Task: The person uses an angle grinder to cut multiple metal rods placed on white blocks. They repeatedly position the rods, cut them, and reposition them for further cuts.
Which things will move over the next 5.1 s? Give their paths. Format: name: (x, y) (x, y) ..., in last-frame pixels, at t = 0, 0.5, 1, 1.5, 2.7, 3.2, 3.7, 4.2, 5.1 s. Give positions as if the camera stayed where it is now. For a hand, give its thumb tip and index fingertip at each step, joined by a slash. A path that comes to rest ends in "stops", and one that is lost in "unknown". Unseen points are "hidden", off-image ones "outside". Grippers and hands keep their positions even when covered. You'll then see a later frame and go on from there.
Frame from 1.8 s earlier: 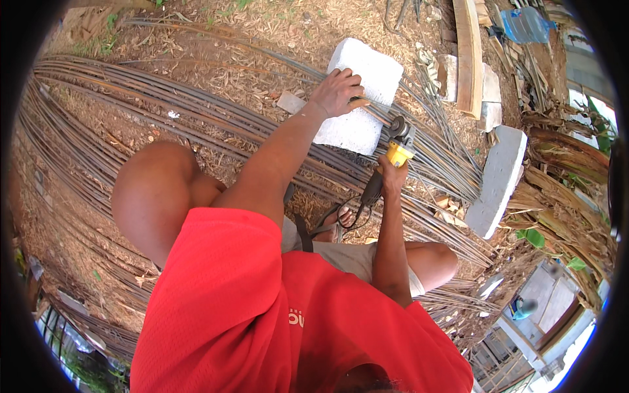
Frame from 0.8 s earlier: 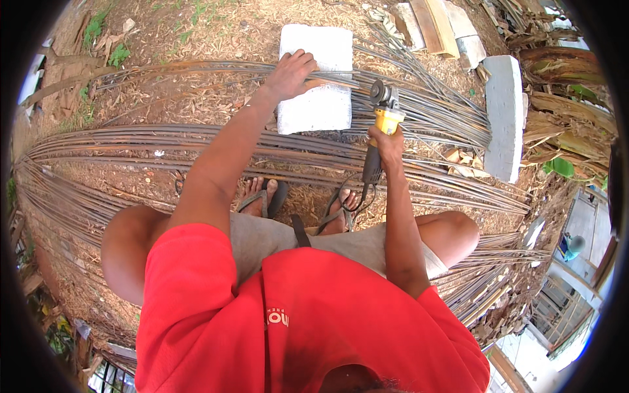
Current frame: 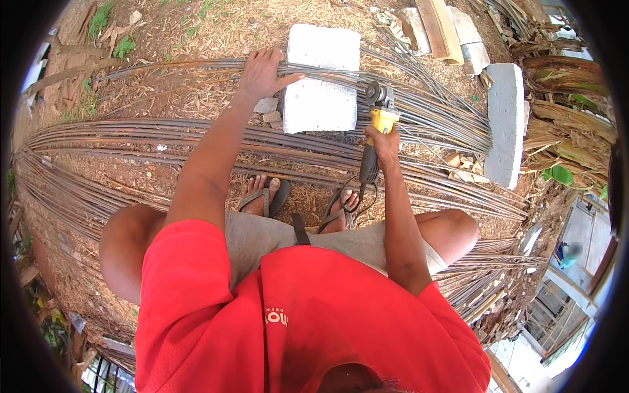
left hand: (302, 78)/(282, 58) (304, 80)/(280, 68) (304, 82)/(281, 70) (304, 79)/(281, 70) (308, 79)/(281, 73) (308, 79)/(282, 73) (304, 78)/(284, 66) (304, 71)/(283, 60) (305, 71)/(281, 67)
right hand: (365, 130)/(373, 123) (365, 130)/(372, 123) (364, 129)/(372, 123) (363, 129)/(371, 122) (366, 129)/(375, 123) (366, 130)/(374, 124) (376, 132)/(386, 126) (375, 132)/(383, 127) (368, 124)/(376, 118)

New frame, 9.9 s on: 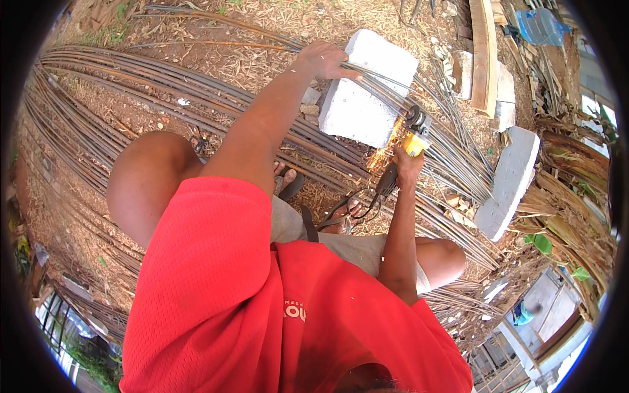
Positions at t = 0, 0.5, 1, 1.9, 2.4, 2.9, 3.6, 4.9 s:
yellow and black angle grinder: (408, 150) (408, 151) (407, 150) (425, 160) (494, 219) (484, 268) (484, 269) (478, 280)
bunch of rusty metal rods: (297, 47) (297, 47) (296, 47) (296, 47) (291, 46) (305, 53) (396, 103) (421, 136)
right hand: (396, 145)/(405, 142) (396, 144)/(406, 140) (397, 145)/(405, 142) (418, 150)/(424, 150) (500, 208)/(499, 205) (494, 261)/(492, 259) (495, 264)/(491, 261) (490, 277)/(488, 270)

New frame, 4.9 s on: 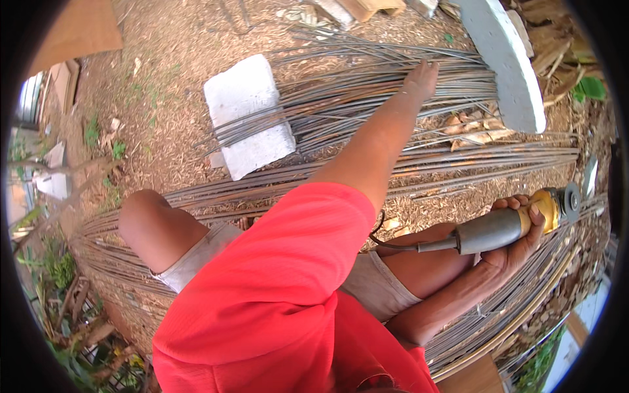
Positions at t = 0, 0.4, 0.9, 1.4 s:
yellow and black angle grinder: (518, 221) (508, 192) (465, 145) (407, 144)
bunch of rusty metal rods: (359, 94) (340, 98) (325, 102) (317, 99)
left hand: (430, 84)/(432, 67) (379, 109)/(375, 88) (268, 128)/(266, 120) (270, 129)/(268, 124)
right hand: (533, 208)/(529, 195) (517, 175)/(515, 169) (463, 122)/(461, 121) (391, 135)/(395, 135)

